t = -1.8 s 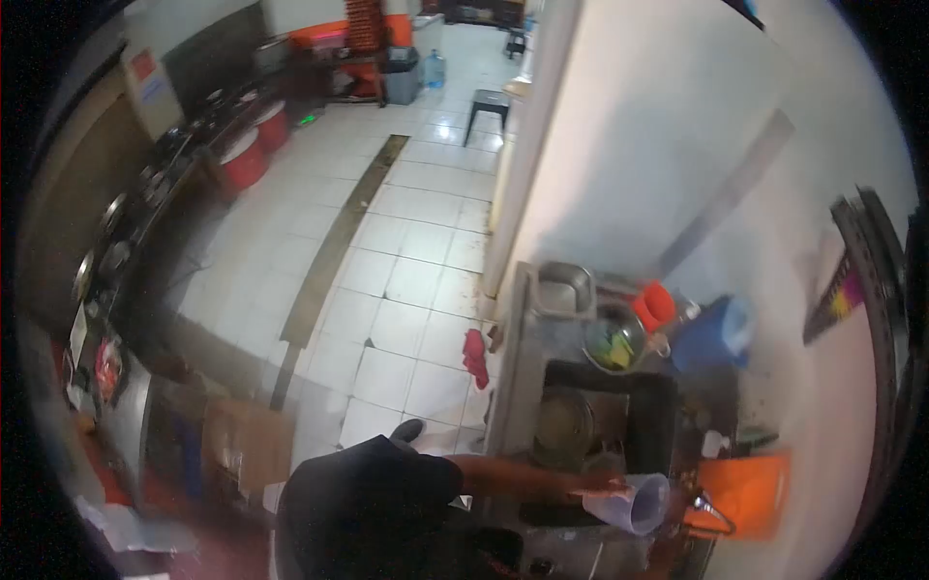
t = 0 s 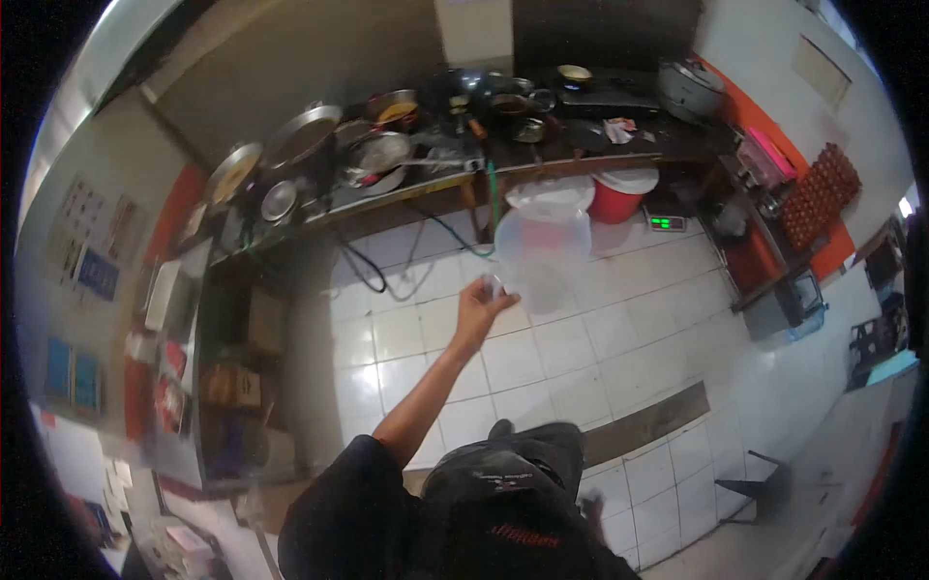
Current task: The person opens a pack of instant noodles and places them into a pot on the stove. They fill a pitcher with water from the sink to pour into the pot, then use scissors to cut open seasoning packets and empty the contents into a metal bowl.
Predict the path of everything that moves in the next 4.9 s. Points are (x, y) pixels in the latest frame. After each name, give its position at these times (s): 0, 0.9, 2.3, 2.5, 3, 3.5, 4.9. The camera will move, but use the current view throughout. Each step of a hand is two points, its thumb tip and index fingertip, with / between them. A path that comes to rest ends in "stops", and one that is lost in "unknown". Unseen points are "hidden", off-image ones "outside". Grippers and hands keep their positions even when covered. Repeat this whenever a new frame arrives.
clear plastic pitcher: (543, 258) (580, 53) (575, 57) (585, 45) (594, 53) (591, 51) (600, 96)
left hand: (515, 298)/(505, 293) (575, 47)/(568, 50) (571, 51)/(563, 55) (582, 45)/(578, 48) (598, 55)/(592, 59) (588, 47)/(582, 51) (622, 103)/(615, 105)
right hand: (591, 486)/(588, 486) (703, 170)/(701, 170) (691, 172)/(689, 176) (681, 170)/(679, 175) (646, 162)/(645, 168) (673, 166)/(670, 170) (636, 161)/(640, 162)

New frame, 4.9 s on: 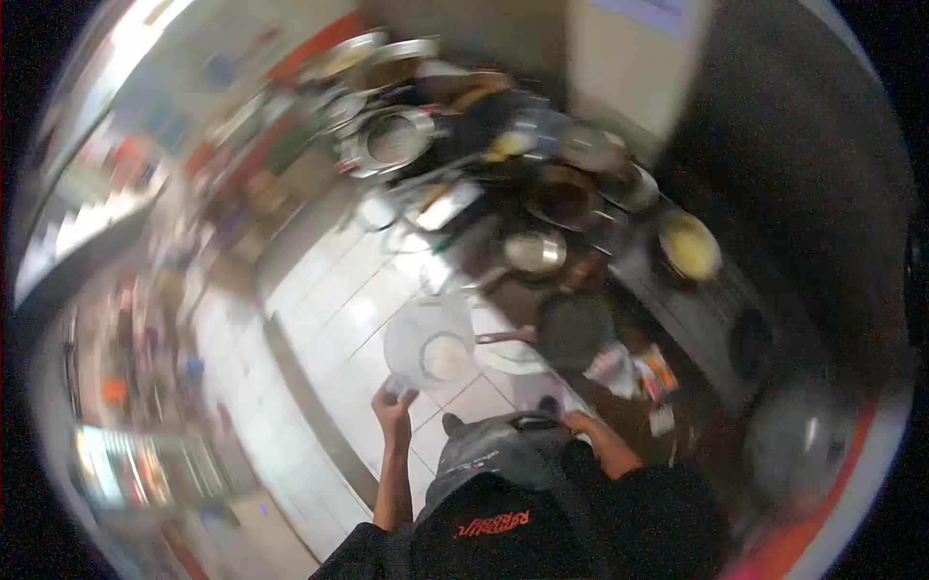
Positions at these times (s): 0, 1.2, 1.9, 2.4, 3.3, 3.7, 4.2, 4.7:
clear plastic pitcher: (431, 342) (170, 432) (107, 378) (113, 385) (95, 320) (103, 316) (112, 310) (109, 304)
left hand: (413, 388)/(406, 376) (176, 435)/(179, 437) (106, 379)/(107, 384) (111, 380)/(110, 381) (103, 315)/(103, 315) (114, 309)/(114, 309) (114, 318)/(114, 316) (106, 306)/(106, 304)
right hand: (556, 422)/(564, 429) (225, 322)/(231, 322) (220, 346)/(222, 348) (157, 309)/(159, 310) (160, 296)/(161, 298) (159, 308)/(161, 310) (161, 323)/(163, 325) (159, 320)/(160, 323)

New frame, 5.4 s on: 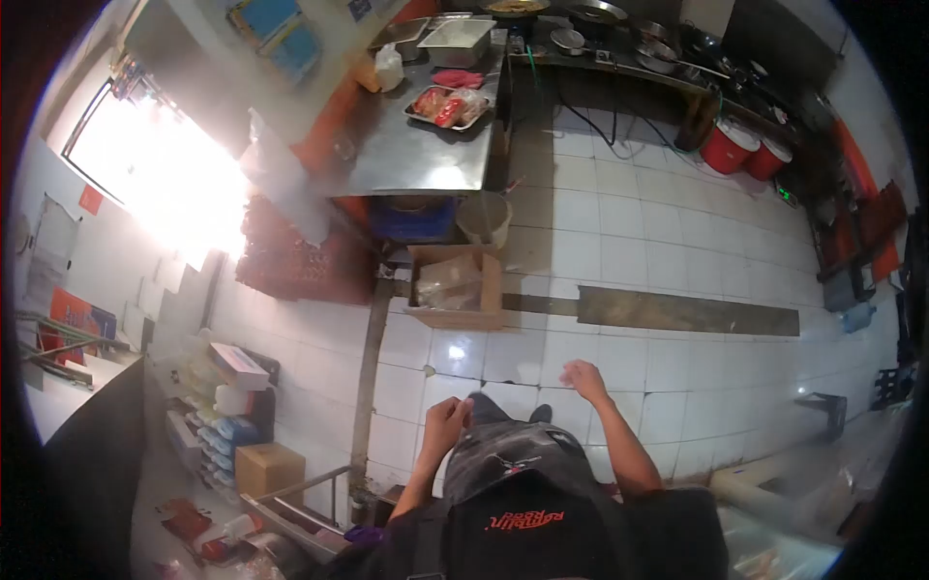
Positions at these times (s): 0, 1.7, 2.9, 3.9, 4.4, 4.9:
empty noodle wrappers: hidden (764, 63) (791, 100) (832, 151) (873, 208) (879, 265)
left hand: (466, 404)/(467, 413) (608, 85)/(608, 90) (788, 111)/(788, 108) (825, 153)/(825, 154) (867, 203)/(864, 206) (872, 271)/(872, 273)
right hand: (568, 369)/(567, 376) (692, 140)/(693, 146) (814, 156)/(811, 158) (844, 178)/(844, 183) (870, 214)/(867, 218) (868, 299)/(868, 305)

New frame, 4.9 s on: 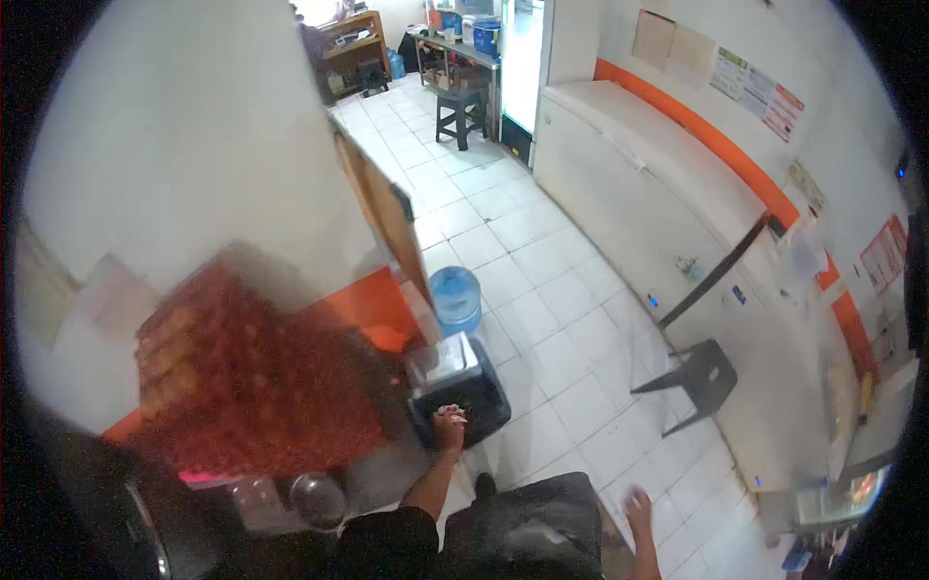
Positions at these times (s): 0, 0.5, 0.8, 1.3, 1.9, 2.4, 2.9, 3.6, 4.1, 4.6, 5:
metal bowl with spoon: hidden hidden hidden (345, 254) (348, 262) (425, 183) (549, 209) (706, 434) outside outside outside
left hand: (457, 413)/(458, 406) (470, 400)/(460, 399) (486, 409)/(480, 419) (479, 268)/(479, 275) (373, 237)/(373, 244) (452, 165)/(452, 171) (583, 190)/(582, 196) (716, 395)/(713, 400) outside outside outside
right hand: (627, 502)/(634, 490) (682, 389)/(679, 393) (651, 228)/(651, 234) (602, 211)/(603, 218) (528, 110)/(528, 113) (438, 117)/(435, 120) (513, 178)/(511, 182) (555, 454)/(548, 446) (461, 466)/(454, 461) outside outside

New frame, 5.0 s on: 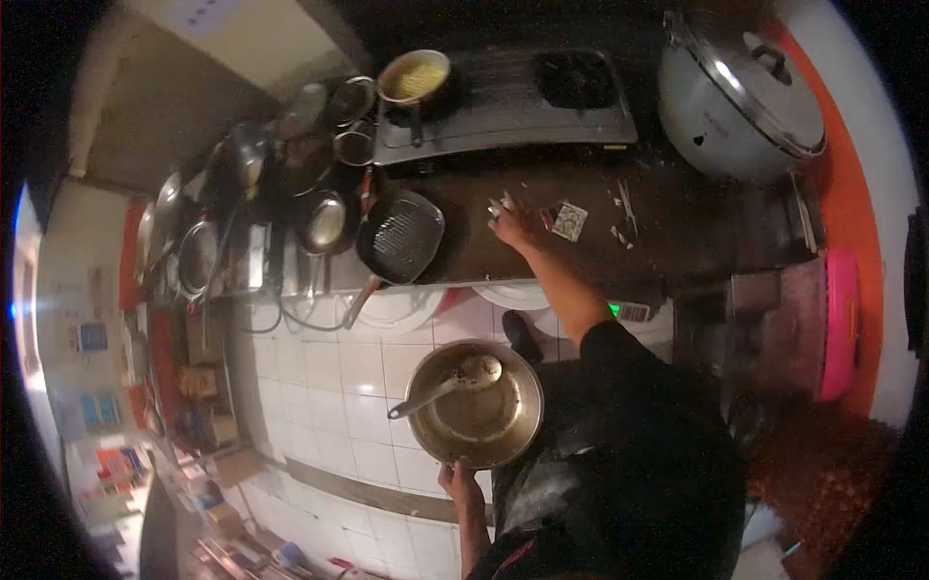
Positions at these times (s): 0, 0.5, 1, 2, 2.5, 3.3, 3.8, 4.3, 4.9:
metal bowl with spoon: (475, 405) (500, 272) (503, 231) stops
silver foil seasoning packet: (569, 220) (569, 220) (569, 220) (622, 237) (639, 251) (692, 265) (652, 255) (585, 254) (569, 252)
dark and orange sauce sachet: (501, 209) (569, 207) (597, 210) stops
left hand: (462, 462)/(461, 454) (478, 316)/(477, 310) (550, 286)/(547, 286) (622, 234)/(610, 218) (571, 263)/(583, 257) (589, 314)/(592, 310) (601, 288)/(608, 282) (592, 247)/(597, 243) (578, 244)/(575, 234)
right hand: (496, 220)/(493, 200) (570, 214)/(573, 208) (623, 212)/(626, 210) (638, 225)/(641, 230) (657, 237)/(661, 234) (704, 261)/(708, 254) (653, 249)/(658, 247) (603, 236)/(610, 244) (618, 230)/(636, 210)

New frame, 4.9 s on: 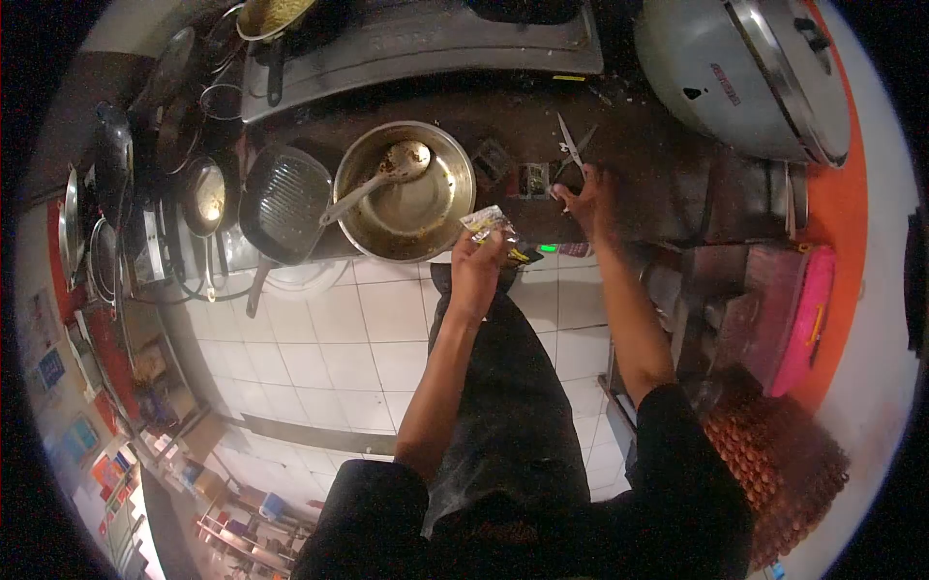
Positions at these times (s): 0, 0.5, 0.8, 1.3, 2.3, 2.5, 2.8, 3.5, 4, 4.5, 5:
silver foil seasoning packet: (491, 229) (489, 232) (511, 233) (520, 221) (510, 198) (515, 199) (522, 201) (574, 205) (472, 212) (419, 208) (419, 204)
black-handled scissors: (575, 154) (592, 162) (618, 214) (587, 210) (577, 271) (580, 266) (587, 268) (600, 228) (630, 183) (621, 181) (621, 181)
left hand: (501, 235)/(497, 216) (484, 224)/(487, 215) (505, 236)/(505, 224) (521, 227)/(523, 219) (522, 214)/(517, 197) (528, 215)/(520, 200) (535, 216)/(526, 194) (586, 213)/(587, 199) (482, 210)/(481, 198) (409, 219)/(406, 199) (405, 219)/(402, 210)
right hand: (562, 186)/(588, 162) (586, 187)/(603, 164) (599, 236)/(605, 215) (549, 242)/(572, 219) (575, 326)/(595, 280) (572, 317)/(596, 271) (576, 316)/(601, 269) (605, 269)/(617, 242) (613, 211)/(629, 193) (417, 208)/(409, 186) (429, 206)/(426, 192)

